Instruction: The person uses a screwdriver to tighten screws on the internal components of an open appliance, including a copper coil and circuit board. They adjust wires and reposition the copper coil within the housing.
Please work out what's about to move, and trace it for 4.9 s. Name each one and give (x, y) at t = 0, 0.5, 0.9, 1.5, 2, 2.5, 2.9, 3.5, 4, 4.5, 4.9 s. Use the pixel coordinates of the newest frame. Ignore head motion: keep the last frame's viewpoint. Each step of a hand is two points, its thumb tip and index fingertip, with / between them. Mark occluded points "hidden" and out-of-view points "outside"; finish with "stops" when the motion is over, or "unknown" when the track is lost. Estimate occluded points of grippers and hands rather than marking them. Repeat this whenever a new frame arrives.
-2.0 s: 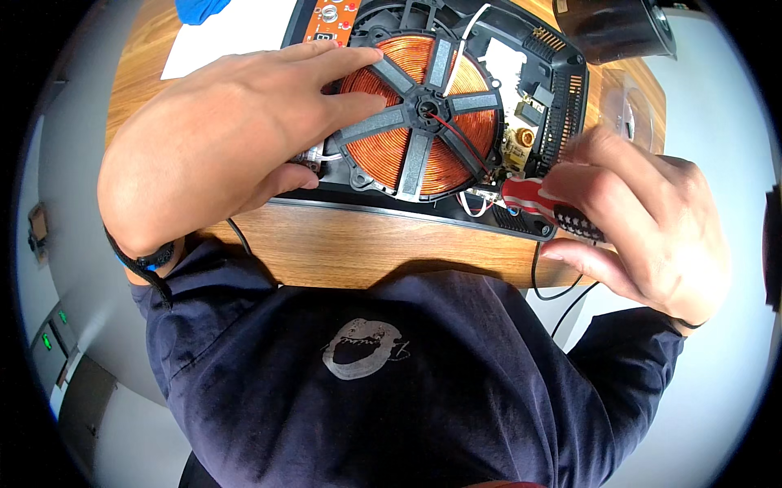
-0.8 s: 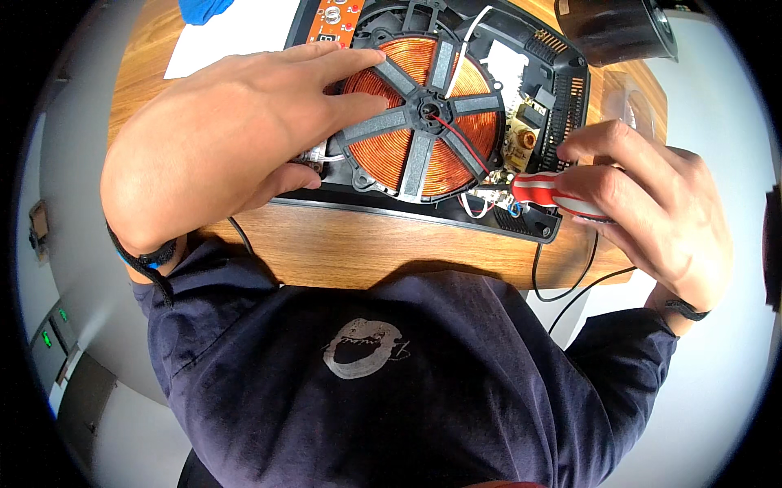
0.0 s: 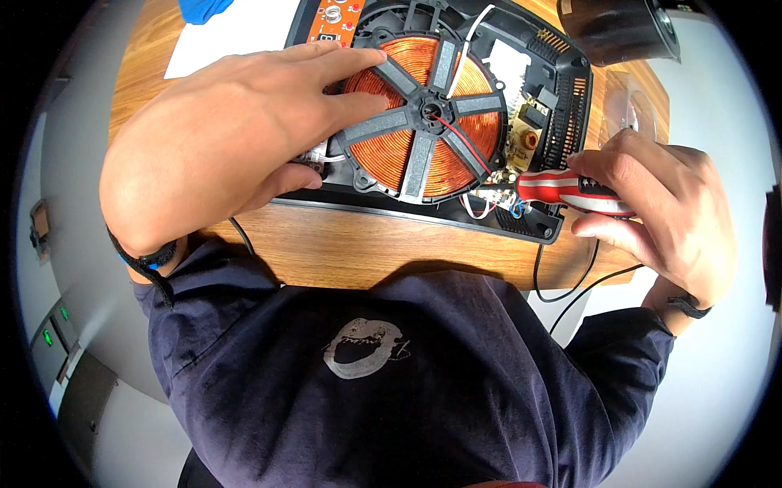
stars-and-stripes screwdriver: (545, 187) (545, 191) (547, 189) (551, 206) (551, 201) (545, 204) (539, 196) (541, 192) (543, 197) (556, 203) (549, 196)
right hand: (574, 247)/(588, 163) (590, 238)/(579, 197) (581, 239)/(585, 168) (582, 264)/(583, 200) (579, 238)/(586, 193) (561, 250)/(579, 191) (562, 237)/(589, 186) (576, 238)/(582, 186) (548, 251)/(579, 174) (575, 257)/(598, 190) (568, 251)/(588, 183)

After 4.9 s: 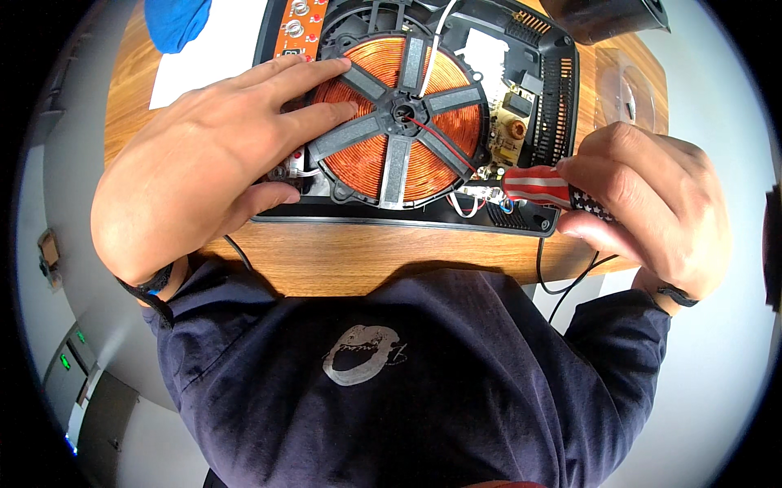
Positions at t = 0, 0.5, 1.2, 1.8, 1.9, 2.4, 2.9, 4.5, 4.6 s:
stars-and-stripes screwdriver: (534, 185) (530, 187) (538, 167) (511, 188) (517, 190) (521, 178) (519, 187) (534, 185) (537, 184)
right hand: (560, 243)/(575, 167) (558, 239)/(574, 167) (567, 190)/(583, 138) (559, 218)/(554, 180) (558, 223)/(560, 172) (548, 211)/(551, 149) (556, 226)/(555, 173) (551, 236)/(580, 163) (552, 236)/(580, 162)

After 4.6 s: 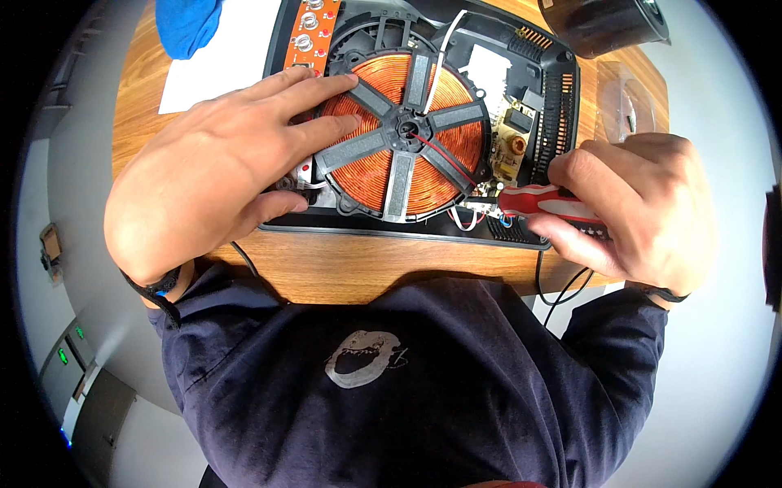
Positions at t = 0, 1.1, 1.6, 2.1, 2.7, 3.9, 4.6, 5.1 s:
stars-and-stripes screwdriver: (528, 203) (503, 197) (521, 188) (528, 197) (527, 209) stops
right hand: (542, 252)/(570, 181) (546, 234)/(542, 185) (545, 229)/(533, 176) (542, 242)/(567, 172) (556, 243)/(567, 196) (562, 248)/(563, 197) (544, 285)/(555, 177) (550, 267)/(552, 206)

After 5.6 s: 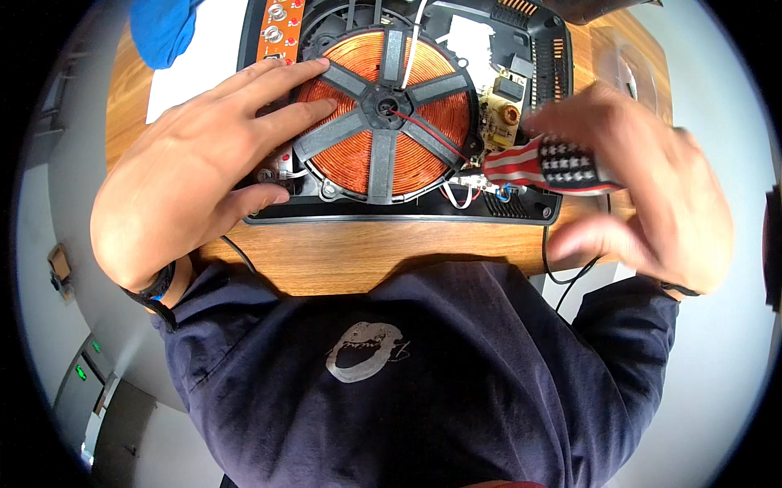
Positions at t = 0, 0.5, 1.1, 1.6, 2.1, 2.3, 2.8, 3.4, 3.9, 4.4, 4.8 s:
stars-and-stripes screwdriver: (520, 165) (520, 162) (526, 164) (521, 171) (524, 170) (530, 163) (505, 166) (523, 152) (522, 155) (539, 150) (545, 150)
right hand: (550, 224)/(557, 153) (561, 215)/(552, 140) (553, 234)/(550, 138) (569, 237)/(572, 173) (552, 207)/(557, 139) (564, 191)/(562, 135) (561, 239)/(545, 177) (559, 192)/(563, 123) (569, 184)/(558, 138) (567, 159)/(564, 116) (571, 163)/(571, 123)

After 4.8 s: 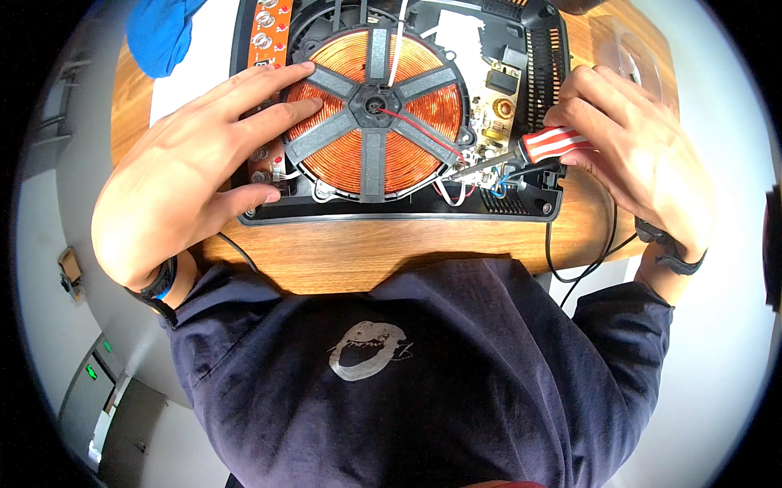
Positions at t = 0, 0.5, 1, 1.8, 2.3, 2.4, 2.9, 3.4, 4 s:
stars-and-stripes screwdriver: (538, 146) (607, 123) (607, 102) (605, 105) (607, 104) (604, 100) (613, 104) stops
copper induction coil: (374, 111) (374, 111) (374, 111) (374, 111) (376, 29) (379, 18) (388, 17) (396, 16) (352, 63)
main circuit board: (494, 106) (494, 106) (503, 82) (491, 97) (520, 108) (522, 103) (521, 70) (512, 91) (495, 99)
left hand: (242, 192)/(303, 99) (303, 202)/(361, 121) (461, 159)/(500, 146) (459, 158)/(490, 151) (458, 185)/(494, 167) (447, 197)/(484, 163) (449, 132)/(486, 106) (452, 158)/(498, 136) (423, 171)/(489, 152)
right hand: (566, 159)/(564, 117) (618, 141)/(614, 107) (617, 129)/(612, 95) (620, 132)/(615, 98) (623, 133)/(619, 95) (622, 131)/(617, 94) (624, 134)/(618, 98) stops

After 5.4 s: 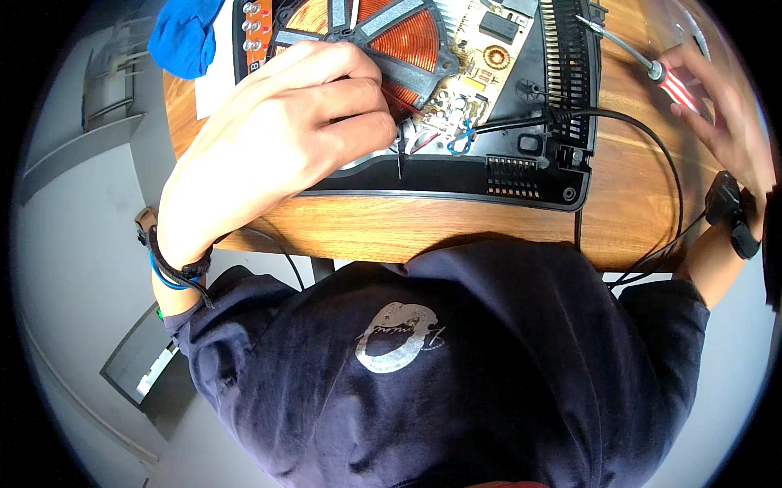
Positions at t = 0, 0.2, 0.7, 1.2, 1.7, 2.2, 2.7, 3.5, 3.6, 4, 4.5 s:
stars-and-stripes screwdriver: (660, 74) (658, 75) (659, 76) (658, 81) (656, 81) (657, 81) (657, 85) (656, 88) stops
copper induction coil: (364, 46) (361, 47) (362, 49) (352, 54) (349, 53) (349, 105) (349, 105) (350, 120) (351, 119) (351, 116) (357, 116)
main circuit board: (484, 63) (484, 63) (484, 63) (484, 63) (484, 63) (484, 63) (475, 66) (431, 63) (432, 63) (447, 66) (468, 70)
left hand: (348, 149)/(366, 131) (353, 149)/(365, 132) (358, 154)/(375, 125) (322, 191)/(343, 164) (317, 186)/(340, 164) (438, 70)/outside (460, 32)/outside (375, 35)/outside (378, 34)/outside (404, 42)/outside (458, 17)/outside
right hand: (670, 102)/(655, 63) (672, 105)/(656, 66) (685, 110)/(663, 61) (676, 109)/(663, 66) (673, 109)/(664, 71) (675, 112)/(668, 72) (676, 112)/(668, 75) (677, 115)/(667, 75) stops

